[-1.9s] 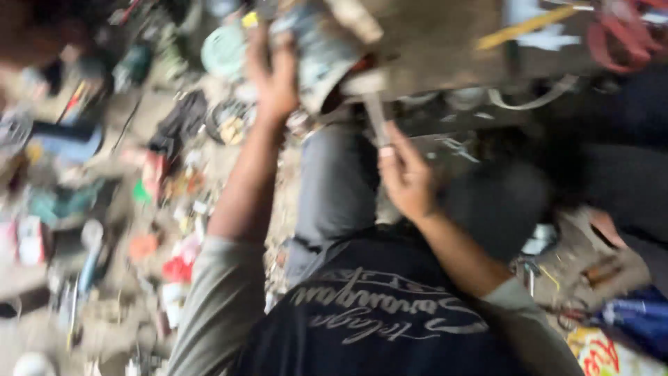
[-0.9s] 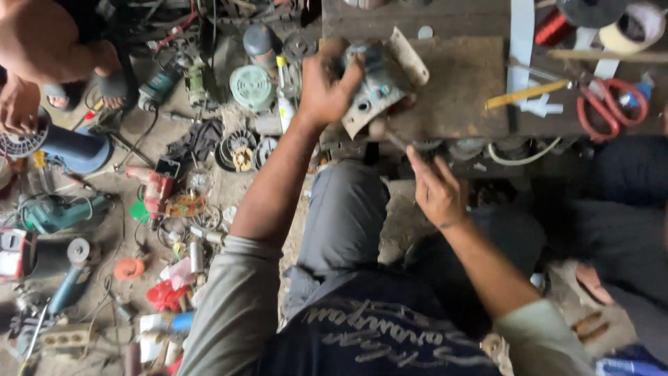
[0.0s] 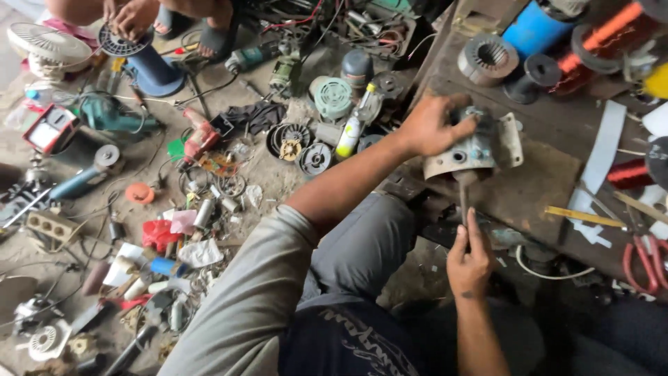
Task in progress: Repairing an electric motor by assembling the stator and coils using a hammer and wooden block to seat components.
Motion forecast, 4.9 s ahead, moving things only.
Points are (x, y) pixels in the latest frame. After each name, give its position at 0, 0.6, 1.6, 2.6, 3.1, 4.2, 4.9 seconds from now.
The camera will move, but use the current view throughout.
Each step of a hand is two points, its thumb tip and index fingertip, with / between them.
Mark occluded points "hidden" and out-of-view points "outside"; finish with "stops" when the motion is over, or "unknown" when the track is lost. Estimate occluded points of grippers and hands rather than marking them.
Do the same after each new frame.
metal motor housing with copper-wound stator: (468, 148) (495, 154) (462, 151) (483, 141) (466, 145) (483, 130) (484, 130)
hammer: (464, 204) (452, 207) (445, 210) (563, 206) (579, 210) stops
left hand: (474, 123)/(467, 113) (485, 125)/(482, 125) (465, 128)/(463, 129) (453, 191)/(462, 175) (446, 180)/(459, 151) (465, 170)/(493, 146) (444, 153)/(466, 154)
right hand: (462, 224)/(471, 206) (451, 240)/(466, 221) (437, 240)/(448, 222) (566, 242)/(578, 222) (464, 182)/(466, 174) (455, 178)/(473, 160) (464, 161)/(475, 162)

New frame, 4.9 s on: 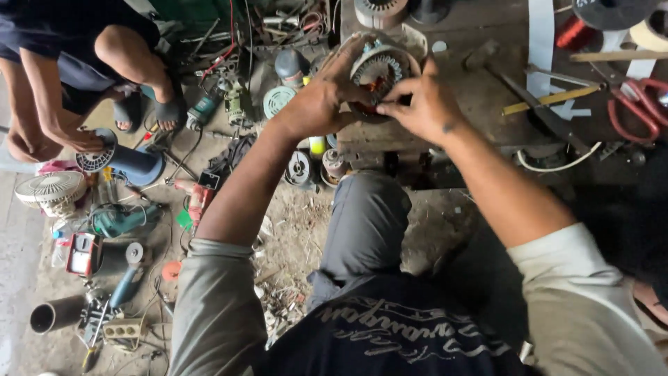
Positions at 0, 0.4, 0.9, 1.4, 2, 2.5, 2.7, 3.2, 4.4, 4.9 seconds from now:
metal motor housing with copper-wound stator: (382, 75) (386, 77) (378, 68) (371, 76) (368, 72) (372, 72) (373, 69) (376, 79) (377, 78) (394, 87)
hammer: (524, 96) (524, 96) (513, 86) (502, 76) (421, 102) (408, 124) (401, 126) (422, 98) (400, 110) (500, 96)
left hand: (356, 116)/(373, 108) (353, 123)/(377, 110) (348, 111)/(359, 88) (352, 117)/(370, 98) (348, 120)/(367, 94) (355, 112)/(364, 82) (362, 107)/(358, 69) (362, 122)/(363, 42) (361, 117)/(355, 42) (366, 115)/(387, 56)
right hand: (385, 111)/(395, 107) (400, 112)/(400, 101) (455, 85)/(454, 76) (510, 94)/(518, 86) (434, 127)/(425, 97) (421, 142)/(411, 117) (415, 146)/(404, 121) (450, 116)/(428, 90) (411, 130)/(405, 103) (515, 118)/(509, 102)

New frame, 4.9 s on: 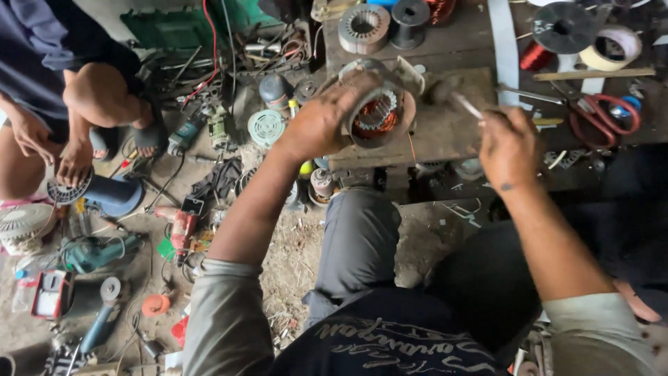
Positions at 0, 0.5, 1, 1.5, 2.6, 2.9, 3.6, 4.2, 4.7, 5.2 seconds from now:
metal motor housing with copper-wound stator: (378, 107) (392, 105) (387, 107) (395, 75) (394, 85) (401, 84) (397, 81) (400, 82) stops
left hand: (353, 132)/(371, 78) (376, 123)/(406, 107) (360, 92)/(362, 74) (408, 15)/(398, 38) (369, 42)/(381, 42) (374, 42)/(384, 52) (372, 44)/(380, 45) stops
right hand: (490, 131)/(483, 117) (375, 144)/(375, 136) (374, 152)/(378, 140) (430, 70)/(435, 70) (390, 117)/(392, 105) (393, 121)/(394, 109) (408, 107)/(401, 107) (394, 107)/(394, 102) (393, 105)/(394, 99) (394, 122)/(395, 110)

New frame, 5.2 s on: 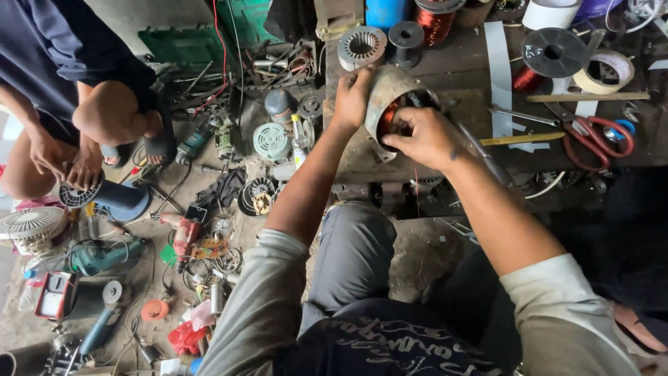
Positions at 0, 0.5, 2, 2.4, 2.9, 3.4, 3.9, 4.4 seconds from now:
metal motor housing with copper-wound stator: (399, 109) (394, 112) (366, 122) (380, 123) (386, 124) (385, 120) (390, 121) (390, 134)
left hand: (367, 70)/(380, 71) (362, 76)/(374, 76) (354, 82)/(360, 95) (366, 131)/(356, 97) (373, 121)/(369, 98) (377, 108)/(373, 102) (377, 110)/(372, 103) (375, 158)/(379, 144)
right hand: (390, 142)/(391, 131) (389, 132)/(388, 127) (349, 134)/(336, 106) (382, 107)/(375, 101) (386, 113)/(382, 98) (393, 111)/(389, 100) (397, 119)/(390, 98) (420, 164)/(424, 155)

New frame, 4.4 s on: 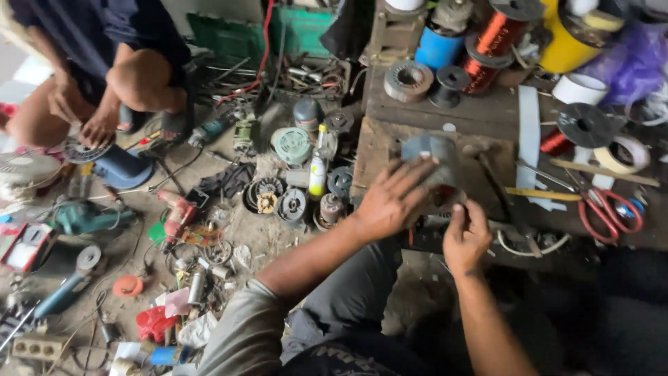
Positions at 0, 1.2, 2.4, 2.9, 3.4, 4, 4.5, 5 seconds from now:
metal motor housing with copper-wound stator: (433, 172) (434, 157) stops
wooden coil-winding jig with cream plastic formers: hidden hidden (647, 330) (290, 250) (186, 220) (290, 238) (335, 233) (367, 249)
small steel wrench: (546, 176) (546, 176) hidden hidden hidden (325, 273) (361, 277) (393, 281)
left hand: (430, 193)/(436, 181) (363, 216)/(350, 185) (527, 363)/(536, 293) (294, 308)/(245, 249) (211, 267)/(208, 248) (268, 261)/(318, 259) (333, 283)/(299, 242) (350, 308)/(334, 248)
right hand: (456, 208)/(461, 201) outside outside (557, 162)/(549, 154) unknown

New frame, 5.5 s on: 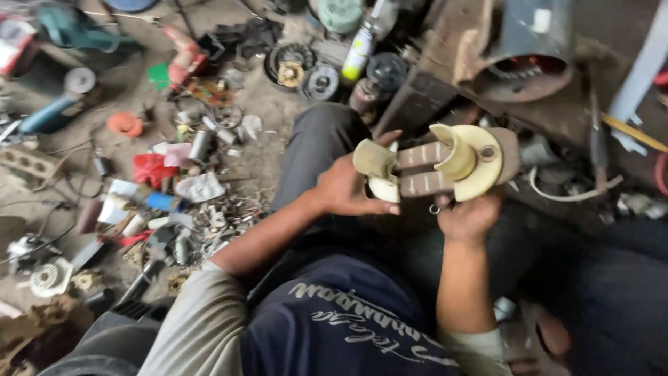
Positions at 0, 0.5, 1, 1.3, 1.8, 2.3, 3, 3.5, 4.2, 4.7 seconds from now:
wooden coil-winding jig with cream plastic formers: (428, 169) (424, 169) (419, 164) (420, 167) (419, 168) (398, 133) (360, 144) (380, 159) (256, 103) (240, 112)
small steel wrench: (438, 207) (434, 207) hidden hidden hidden hidden (405, 176) (408, 214) hidden hidden
left hand: (396, 217)/(396, 136) (415, 211)/(401, 125) (416, 203)/(396, 122) (417, 204)/(397, 124) (416, 207)/(400, 125) (390, 188)/(382, 124) (326, 144)/(376, 155) (368, 199)/(378, 116) (270, 149)/(262, 112) (242, 150)/(250, 110)
right hand: (484, 177)/(475, 163) (509, 166)/(480, 146) (480, 160)/(452, 146) (452, 160)/(435, 146) (421, 173)/(415, 155) (417, 178)/(414, 161) (405, 183)/(397, 174) (407, 222)/(406, 189) (571, 137)/(576, 119) (514, 142)/(515, 132)

